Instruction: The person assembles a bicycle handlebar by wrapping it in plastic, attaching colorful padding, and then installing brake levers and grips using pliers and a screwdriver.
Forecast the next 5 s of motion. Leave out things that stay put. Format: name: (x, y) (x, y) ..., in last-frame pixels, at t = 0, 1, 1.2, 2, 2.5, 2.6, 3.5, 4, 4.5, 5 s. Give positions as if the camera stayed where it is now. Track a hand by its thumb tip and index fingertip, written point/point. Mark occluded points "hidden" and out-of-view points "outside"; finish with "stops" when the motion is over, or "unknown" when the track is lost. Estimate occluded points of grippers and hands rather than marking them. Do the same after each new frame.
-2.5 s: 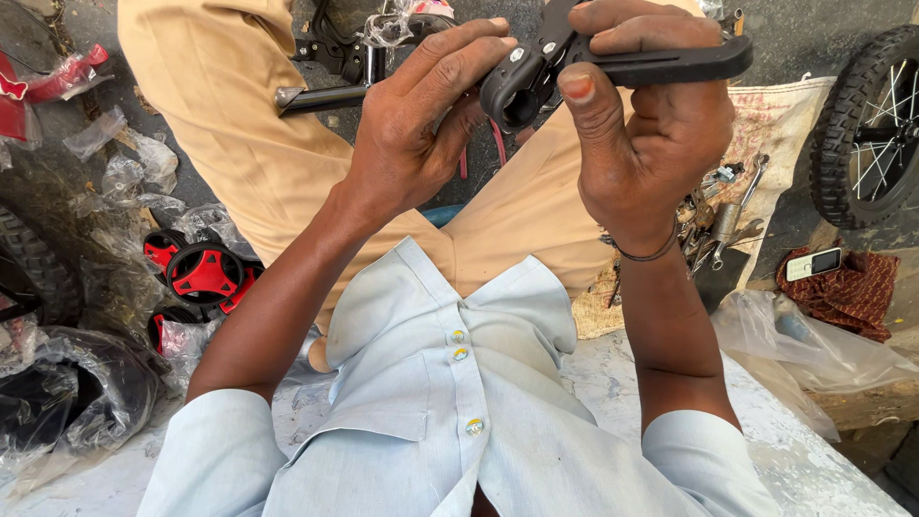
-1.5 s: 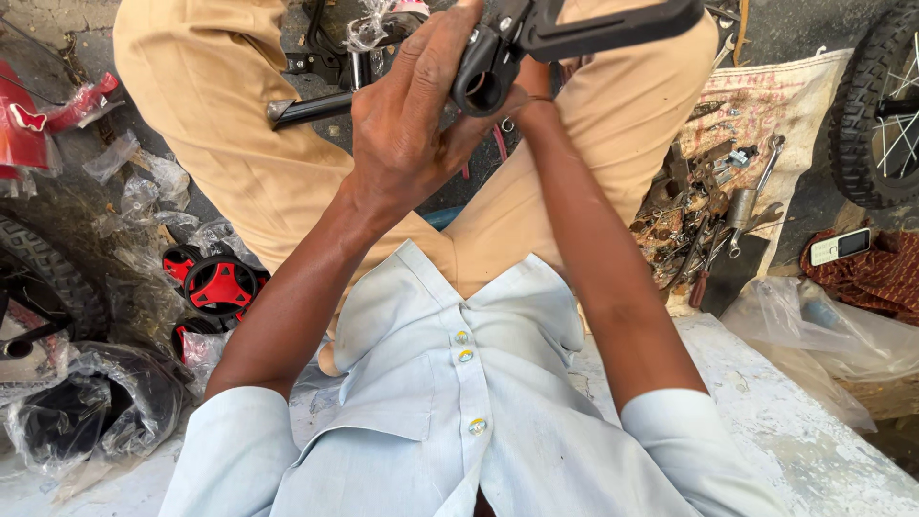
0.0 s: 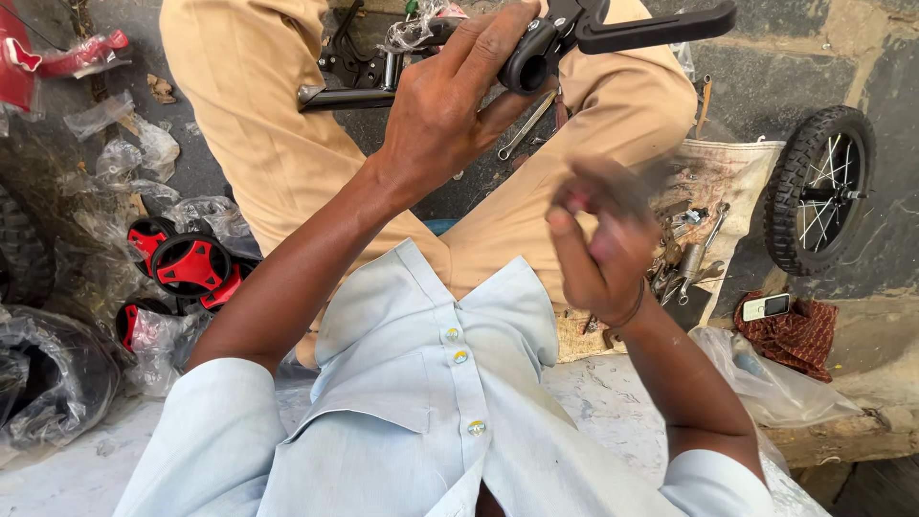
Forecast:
black bicycle handlebar with colorful pad and brake levers: (409, 50) (394, 44) (394, 52) (382, 57) (371, 55) (375, 72) (376, 66) (403, 53) (442, 57) (438, 76)
pliers with pink handles: (632, 194) (668, 155) (548, 95) (555, 104) (626, 127) (637, 177) (619, 92) (644, 154) outside outside
left hand: (529, 96)/(524, 10) (507, 69)/outside (503, 74)/(507, 5) (484, 68)/(491, 20) (473, 66)/(476, 22) (485, 62)/(489, 21) (476, 55)/(476, 13) (446, 62)/(374, 27) (435, 76)/(421, 56) (426, 89)/(420, 60)
right hand: (547, 209)/(569, 166) (566, 199)/(578, 203) (559, 144)/(592, 141) (553, 156)/(590, 152) (565, 156)/(623, 146) (546, 127)/(602, 119) (577, 156)/(620, 137) (590, 201)/(572, 179) outside/(917, 353) (759, 290)/(806, 284)

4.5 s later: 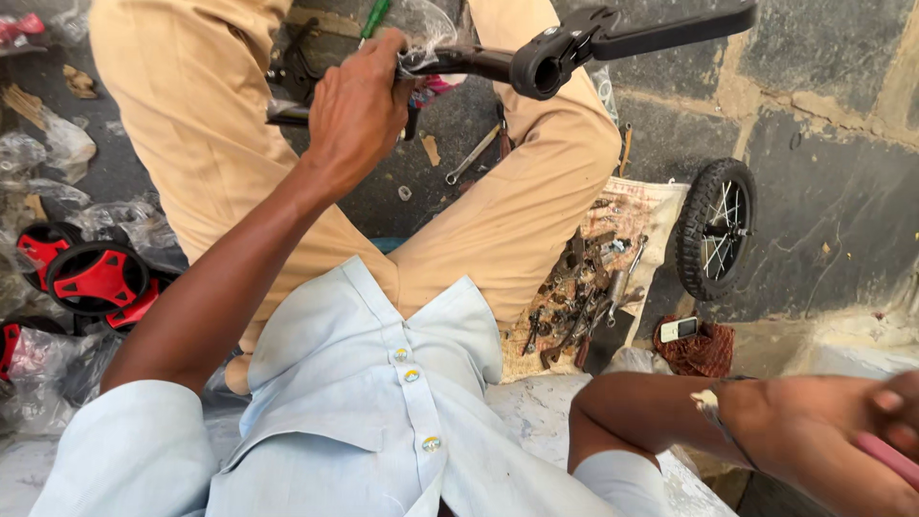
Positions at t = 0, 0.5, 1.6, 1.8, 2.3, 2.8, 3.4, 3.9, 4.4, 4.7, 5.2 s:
black bicycle handlebar with colorful pad and brake levers: (414, 69) (410, 86) (397, 101) (405, 119) (389, 105) (374, 79) (251, 89) (122, 107) (230, 91) (203, 94) (201, 177)
pliers with pink handles: (887, 455) (858, 444) (654, 251) (543, 174) (519, 158) (637, 136) (458, 77) stops
left hand: (405, 86)/(393, 66) (397, 98)/(393, 68) (383, 116)/(376, 97) (384, 115)/(379, 93) (379, 106)/(369, 94) (376, 87)/(356, 80) (231, 76)/(226, 76) (88, 124)/(71, 120) (225, 119)/(208, 109) (198, 127)/(179, 106) (144, 178)/(117, 141)
right hand: (817, 366)/(809, 357) (691, 303)/(727, 298) (569, 241)/(568, 224) (541, 222)/(536, 222) (493, 210)/(487, 205) (550, 169)/(545, 154) (461, 87)/(477, 83) (367, 107)/(377, 96) (620, 123)/(611, 131) (536, 170)/(535, 165) (460, 162)/(437, 149)

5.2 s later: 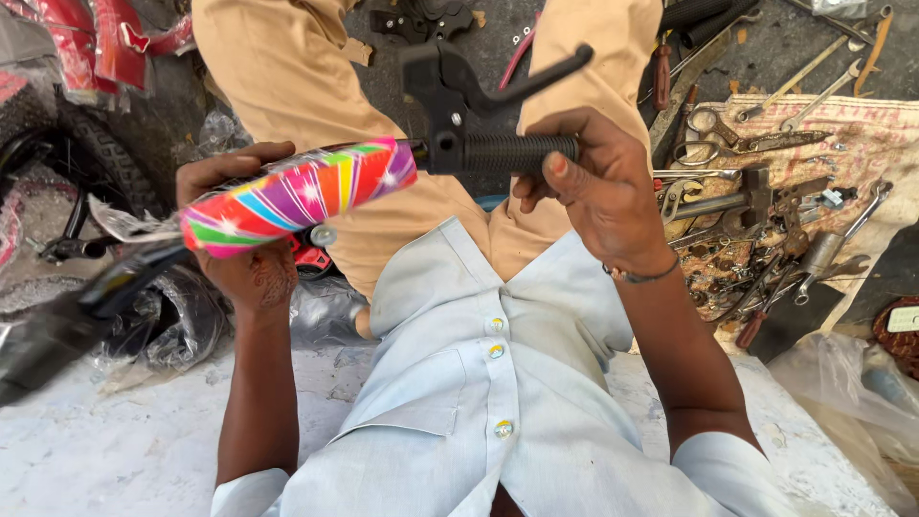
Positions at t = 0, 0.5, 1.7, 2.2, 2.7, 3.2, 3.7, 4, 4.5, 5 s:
black bicycle handlebar with colorful pad and brake levers: (294, 201) (268, 160) (371, 229) (391, 249) (396, 248) (421, 254) stops
small silver nut: hidden hidden hidden hidden (504, 203) (491, 245) hidden hidden hidden hidden
left hand: (257, 203)/(239, 169) (240, 100)/(288, 75) (434, 45)/(445, 33) (461, 92)/(462, 88) (485, 193)/(495, 187) (478, 246)/(497, 241) (470, 253)/(492, 245) (485, 252)/(487, 253) (489, 252)/(487, 253) (482, 257)/(479, 255)
right hand: (557, 155)/(537, 134) (381, 393)/(404, 326) (533, 268)/(565, 219) (530, 328)/(548, 280) (546, 319)/(553, 281) (542, 328)/(546, 280) (544, 325)/(545, 277) (542, 323)/(543, 277) (543, 324)/(542, 279) (541, 312)/(550, 271)

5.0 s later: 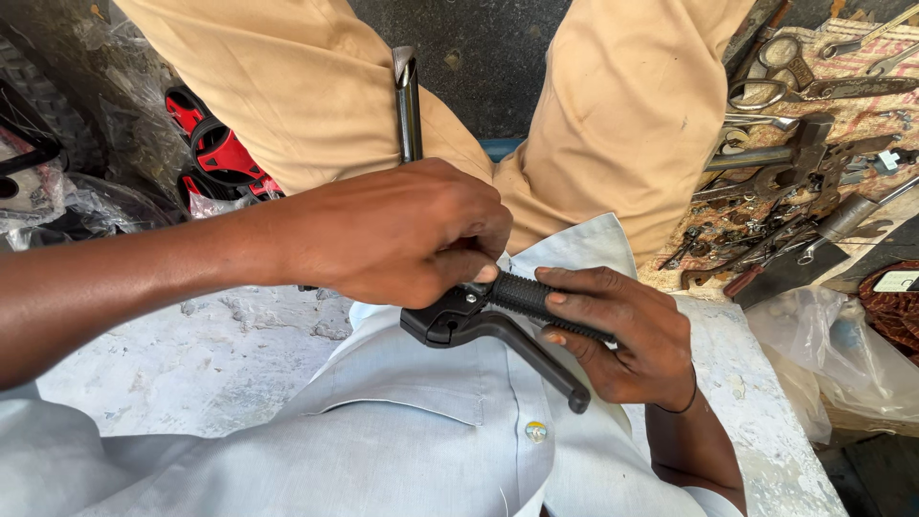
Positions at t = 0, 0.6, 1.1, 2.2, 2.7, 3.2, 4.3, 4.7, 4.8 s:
black bicycle handlebar with colorful pad and brake levers: (402, 258) (352, 269) (317, 303) (328, 310) (338, 316) (342, 312) (312, 269) (333, 265) (329, 269)
small silver nut: hidden hidden hidden (469, 225) (453, 203) (451, 206) hidden hidden hidden
left hand: (474, 278)/(470, 267) (426, 346)/(468, 261) (432, 319)/(471, 266) (452, 247)/(455, 232) (431, 225)/(442, 198) (433, 226)/(445, 195) (514, 159)/(498, 128) (506, 139)/(517, 103) (505, 141)/(511, 88)
right hand: (536, 336)/(554, 297) (541, 321)/(559, 278) (539, 325)/(553, 287) (528, 328)/(544, 288) (541, 325)/(556, 285) (538, 325)/(555, 284) (622, 131)/(559, 100) (603, 53)/(557, 72) (607, 59)/(554, 82)

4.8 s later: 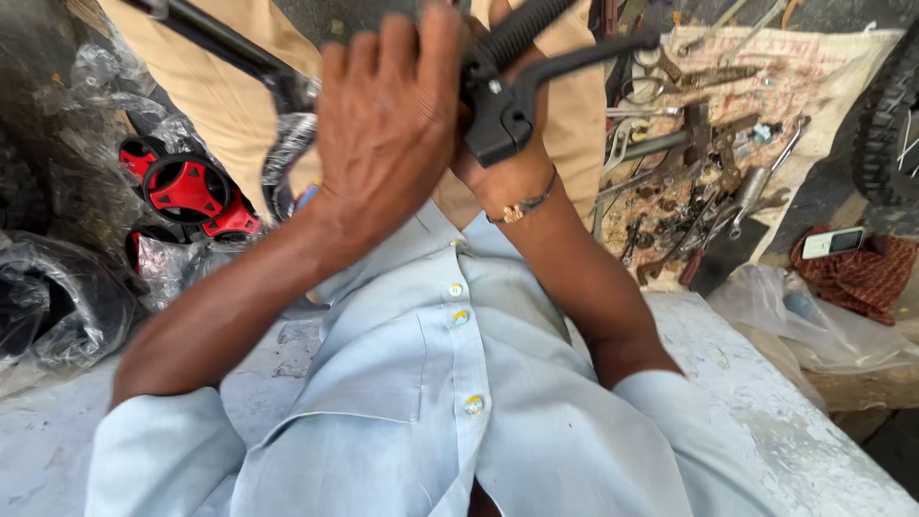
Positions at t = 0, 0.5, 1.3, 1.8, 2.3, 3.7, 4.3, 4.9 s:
black bicycle handlebar with colorful pad and brake levers: (304, 172) (311, 159) (348, 149) stops
small silver nut: hidden hidden (517, 75) (512, 130) hidden (512, 129) hidden hidden
small silver bolt: hidden hidden (576, 106) (529, 131) hidden (520, 126) (495, 128) (590, 113)
left hand: (440, 86)/(435, 26) (425, 83)/(411, 43) (509, 89)/(511, 63) (510, 146)/(511, 117) (520, 167)/(520, 144) (510, 142)/(513, 121) (486, 104)/(484, 144) (446, 74)/(441, 119)
right hand: (508, 16)/(470, 38) (494, 54)/(452, 55) (593, 122)/(614, 108) (542, 141)/(564, 131) (547, 127)/(556, 152) (542, 116)/(529, 107) (504, 145)/(509, 130) (599, 121)/(607, 103)

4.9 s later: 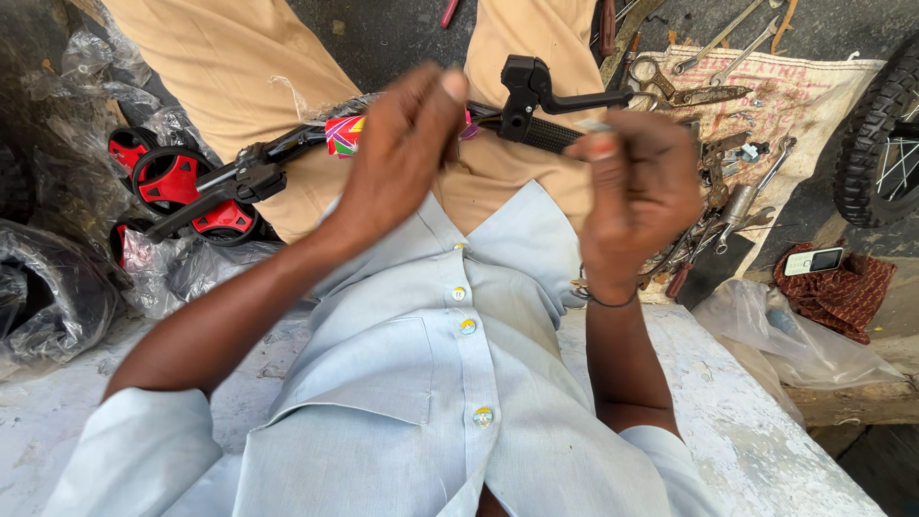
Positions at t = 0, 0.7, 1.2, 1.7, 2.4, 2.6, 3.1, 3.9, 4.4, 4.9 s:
black bicycle handlebar with colorful pad and brake levers: (366, 129) (340, 146) (325, 183) (323, 190) (372, 185) (370, 186) (369, 190) (378, 145) (401, 150) (387, 149)
small silver bolt: (596, 128) (619, 81) (661, 87) (659, 104) (662, 101) (657, 101) (655, 103) (700, 39) (517, 87) hidden
left hand: (458, 83)/(450, 126) (476, 114)/(472, 103) (475, 157)/(497, 131) (467, 227)/(507, 194) (484, 202)/(486, 190) (467, 210)/(492, 184) (476, 201)/(472, 189) (486, 82)/(480, 38) (500, 95)/(512, 45) (499, 97)/(506, 36)
right hand: (604, 136)/(612, 120) (641, 83)/(616, 87) (680, 82)/(641, 94) (680, 95)/(640, 113) (693, 90)/(641, 113) (689, 89)/(637, 113) (685, 92)/(633, 119) (701, 55)/(678, 49) (520, 98)/(524, 89) (561, 99)/(576, 99)

